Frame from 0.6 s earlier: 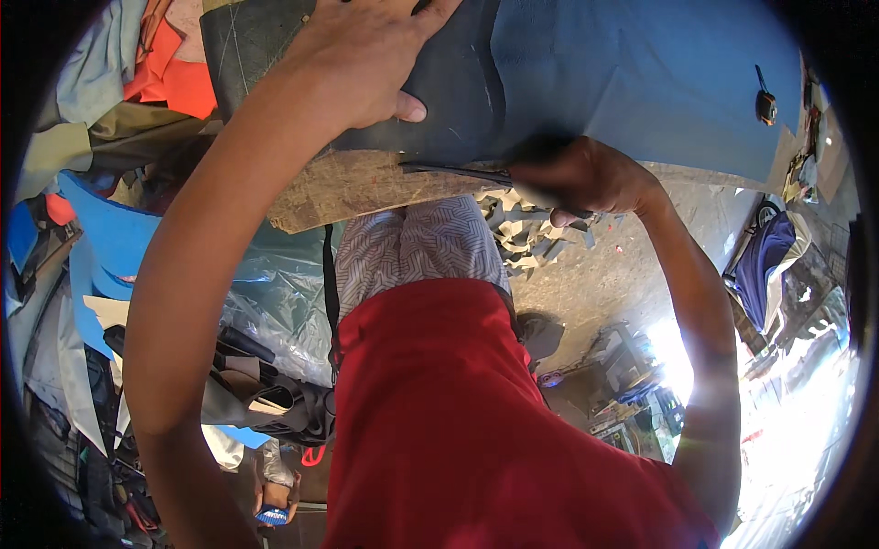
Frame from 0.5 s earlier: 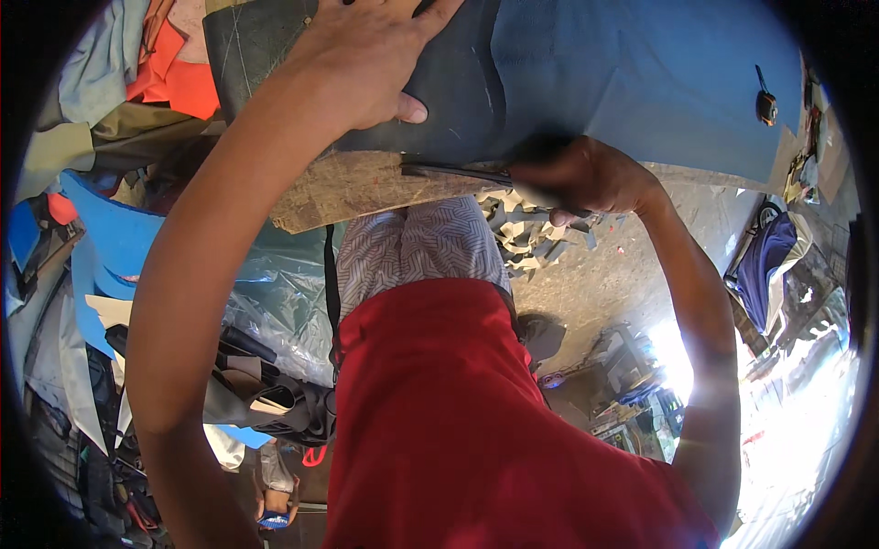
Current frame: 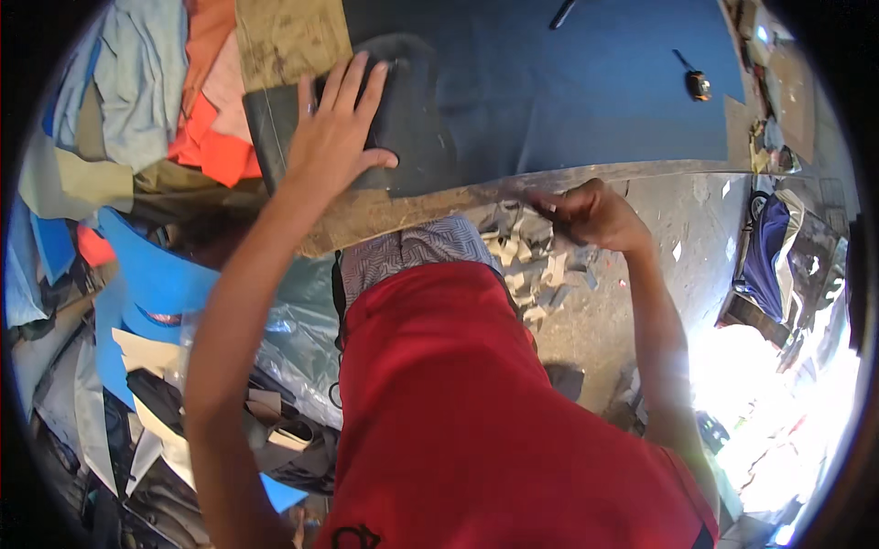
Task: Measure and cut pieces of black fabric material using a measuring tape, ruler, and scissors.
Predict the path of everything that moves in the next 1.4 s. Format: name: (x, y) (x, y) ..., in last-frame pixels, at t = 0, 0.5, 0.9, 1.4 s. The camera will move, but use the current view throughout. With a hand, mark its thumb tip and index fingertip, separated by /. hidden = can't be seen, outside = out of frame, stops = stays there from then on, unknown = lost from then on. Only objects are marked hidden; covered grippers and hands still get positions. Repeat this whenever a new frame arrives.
metal scissors: (538, 205) (578, 90) (638, 88) (631, 91)
small black fabric piece: (385, 126) (359, 98) outside outside
left hand: (388, 143)/(381, 67) (367, 132)/(343, 96) (357, 19)/(374, 35) outside
right hand: (548, 261)/(521, 220) (558, 120)/(575, 124) (627, 107)/(637, 115) (628, 130)/(629, 129)

